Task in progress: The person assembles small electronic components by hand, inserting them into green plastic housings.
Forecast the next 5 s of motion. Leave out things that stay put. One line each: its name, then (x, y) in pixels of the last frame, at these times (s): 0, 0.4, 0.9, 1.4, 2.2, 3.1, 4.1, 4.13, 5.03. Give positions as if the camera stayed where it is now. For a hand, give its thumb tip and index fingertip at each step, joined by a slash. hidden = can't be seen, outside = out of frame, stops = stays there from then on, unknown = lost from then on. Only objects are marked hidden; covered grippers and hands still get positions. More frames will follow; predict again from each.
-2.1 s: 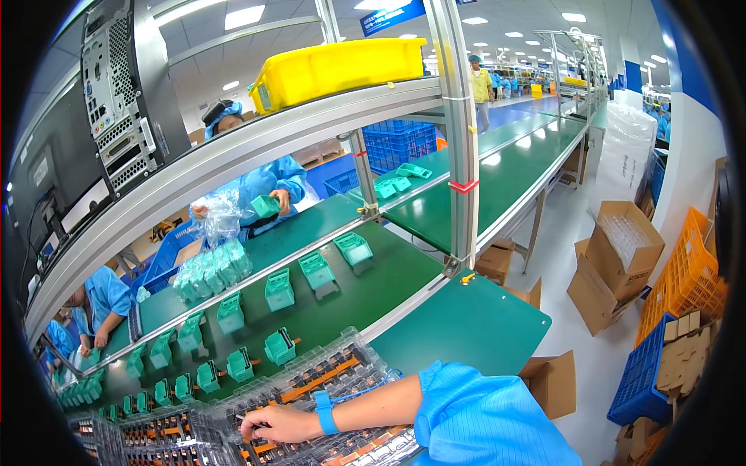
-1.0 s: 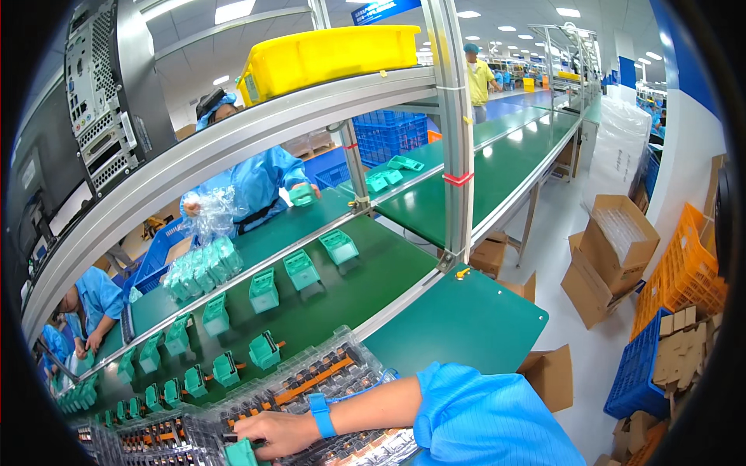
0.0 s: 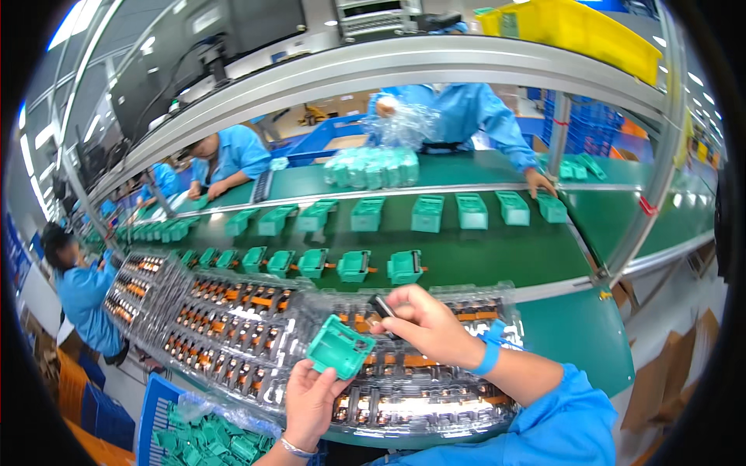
green plastic housing: (339, 347) (348, 350) (354, 355) (362, 356) (429, 338) (454, 256) (418, 254) stops
black component with orange ribbon cable: (382, 309) (374, 330) (378, 329) (380, 338) (449, 322) (466, 250) (429, 248) stops
left hand: (329, 370)/(323, 359) (345, 377)/(328, 364) (350, 381)/(335, 367) (359, 381)/(344, 366) (431, 371)/(418, 353) (287, 421)/(268, 397) (336, 425)/(334, 416) (338, 426)/(336, 416) (346, 425)/(350, 416)
right hand: (388, 324)/(387, 306) (378, 346)/(386, 333) (381, 341)/(382, 334) (382, 348)/(386, 341) (448, 340)/(453, 327) (465, 241)/(477, 241) (516, 216)/(514, 203) (511, 214)/(511, 199) (449, 267)/(440, 253)

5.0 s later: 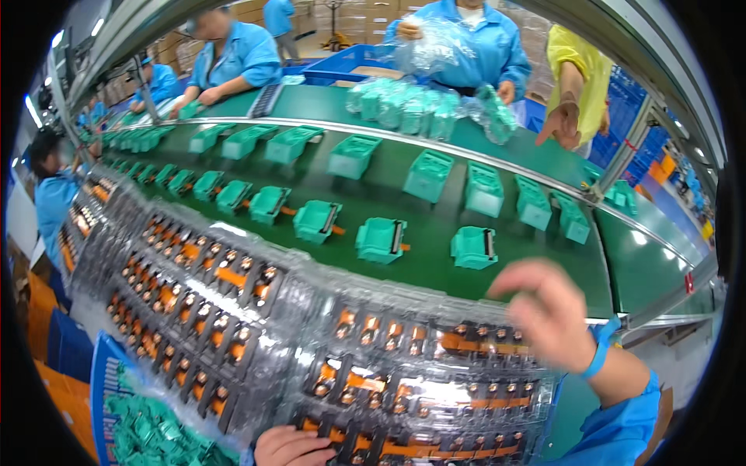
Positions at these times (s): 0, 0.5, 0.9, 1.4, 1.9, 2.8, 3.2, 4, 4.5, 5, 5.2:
green plastic housing: hidden hidden hidden hidden hidden hidden hidden hidden (173, 423) (187, 463) (270, 438)
black component with orange ribbon cable: (325, 379) (325, 379) (338, 344) (563, 166) hidden hidden hidden hidden hidden hidden hidden
black component with orange ribbon cable: hidden hidden hidden hidden hidden (326, 384) (326, 384) (330, 367) (379, 362) (384, 407) (370, 446)
left hand: (326, 457)/(334, 452) (314, 458)/(319, 456) (307, 452)/(310, 450) (292, 461)/(301, 462) (287, 448)/(292, 447) outside (182, 462)/(181, 460) (170, 422)/(160, 409) (182, 438)/(170, 417) outside/(165, 465) (281, 448)/(233, 438)
right hand: (522, 302)/(519, 278) (378, 377)/(353, 359) (359, 365)/(349, 357) (568, 157)/(569, 162) unknown

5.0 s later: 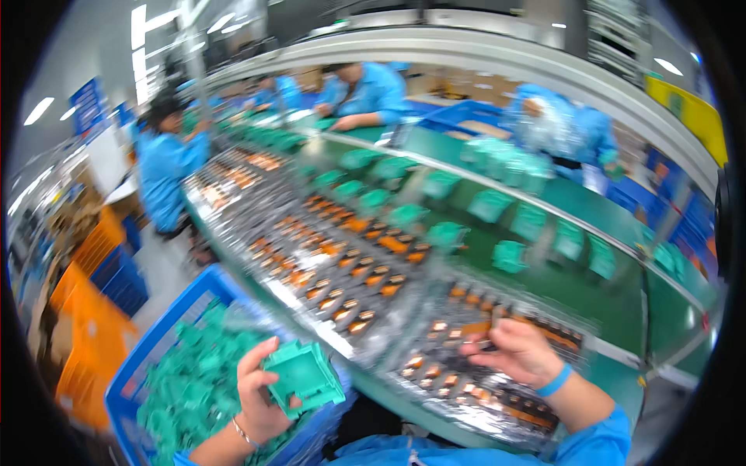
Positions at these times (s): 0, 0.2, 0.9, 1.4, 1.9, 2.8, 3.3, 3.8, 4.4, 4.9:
green plastic housing: (303, 375) (400, 355) (480, 346) (452, 306) (466, 324) (469, 341) (472, 346) (472, 345) (473, 346) (547, 262)
black component with orange ribbon cable: (493, 330) (492, 338) (483, 329) (522, 299) (533, 318) (496, 329) (498, 335) (496, 336) (497, 337) (560, 261)
left hand: (313, 397)/(276, 374) (399, 370)/(376, 347) (446, 359)/(451, 343) (428, 329)/(428, 308) (444, 349)/(436, 327) (453, 363)/(449, 340) (456, 368)/(451, 345) (449, 356)/(448, 340) (459, 372)/(457, 343) (288, 362)/(277, 341)
right hand: (498, 331)/(484, 329) (498, 345)/(480, 342) (480, 340)/(473, 330) (515, 311)/(508, 301) (523, 333)/(527, 319) (495, 342)/(496, 332) (493, 346)/(496, 335) (492, 349)/(494, 338) (489, 352)/(493, 340) (553, 265)/(560, 265)

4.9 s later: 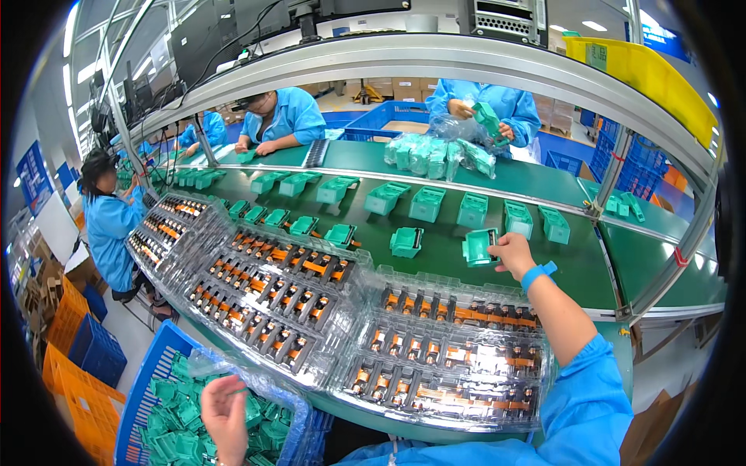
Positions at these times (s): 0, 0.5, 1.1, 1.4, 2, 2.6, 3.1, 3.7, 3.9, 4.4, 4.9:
green plastic housing: (480, 247) (474, 256) (448, 253) stops
green plastic housing: hidden hidden hidden hidden (236, 395) (266, 410) (392, 361) (393, 349) (391, 350) (400, 361) (400, 365)
black component with orange ribbon cable: (493, 243) (488, 252) (461, 250) stops
black component with orange ribbon cable: hidden hidden (419, 390) (405, 393) (440, 362) (438, 348) (407, 360) (455, 314) (445, 333) (427, 340) (426, 347)
left hand: (244, 400)/(229, 382) (198, 440)/(188, 430) (231, 436)/(222, 429) (222, 435)/(212, 428) (263, 426)/(247, 397) (241, 432)/(246, 374) (401, 393)/(376, 336) (377, 371)/(371, 357) (376, 373)/(370, 358) (390, 384)/(383, 365) (391, 386)/(381, 367)
right hand: (488, 249)/(496, 247) (483, 250)/(491, 251) (433, 402)/(419, 389) (411, 409)/(415, 394) (449, 376)/(453, 363) (444, 351)/(440, 343) (418, 358)/(408, 361) (454, 329)/(450, 317) (450, 342)/(451, 329) (436, 351)/(438, 338) (433, 356)/(435, 347)

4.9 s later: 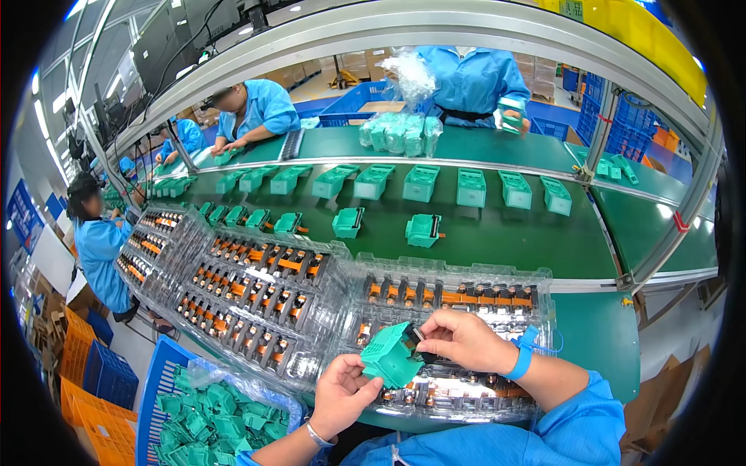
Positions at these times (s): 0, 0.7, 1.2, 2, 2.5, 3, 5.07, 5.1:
green plastic housing: (392, 356) (399, 362) (422, 335) (473, 231) (437, 241) stops
black component with orange ribbon cable: (415, 337) (415, 346) (442, 316) (486, 222) (450, 236) stops
black component with orange ribbon cable: hidden hidden hidden hidden hidden (369, 382) (407, 334) (407, 334)
left hand: (380, 382)/(368, 363) (383, 387)/(374, 367) (337, 390)/(316, 359) (208, 464)/(195, 456) (229, 426)/(213, 413) (184, 412)/(172, 396) (384, 380)/(361, 341) (384, 380)/(361, 341)
right hand: (421, 348)/(423, 337) (420, 359)/(423, 347) (457, 346)/(448, 337) (481, 224)/(487, 224) (444, 281)/(437, 275) (384, 399)/(374, 381) (417, 348)/(416, 332) (417, 348)/(416, 333)

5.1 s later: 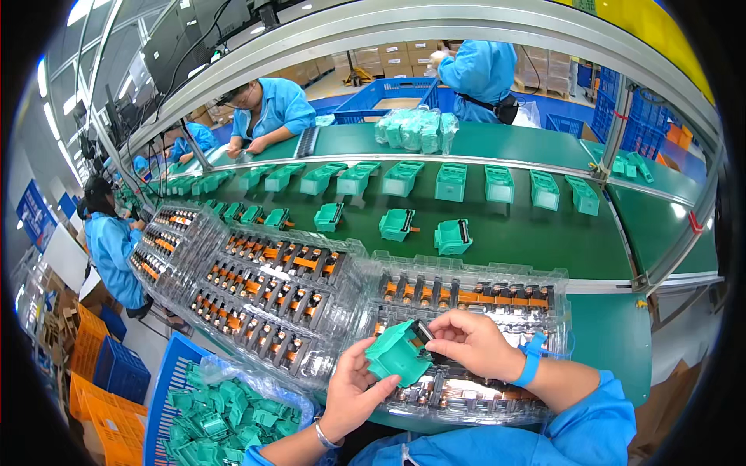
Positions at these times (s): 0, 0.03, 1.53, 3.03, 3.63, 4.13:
green plastic housing: (397, 353) (397, 353) (406, 350) (478, 240) (492, 235) (500, 232)
black component with orange ribbon cable: (422, 334) (422, 335) (428, 337) (503, 229) (504, 225) (514, 226)
left hand: (396, 380)/(374, 340) (397, 380)/(375, 340) (377, 385)/(362, 348) (264, 422)/(257, 410) (291, 465)/(287, 452) outside/(290, 452)
right hand: (431, 349)/(431, 332) (431, 349)/(430, 333) (430, 345)/(431, 334) (505, 240)/(511, 232) (502, 229)/(507, 226) (513, 225)/(517, 226)

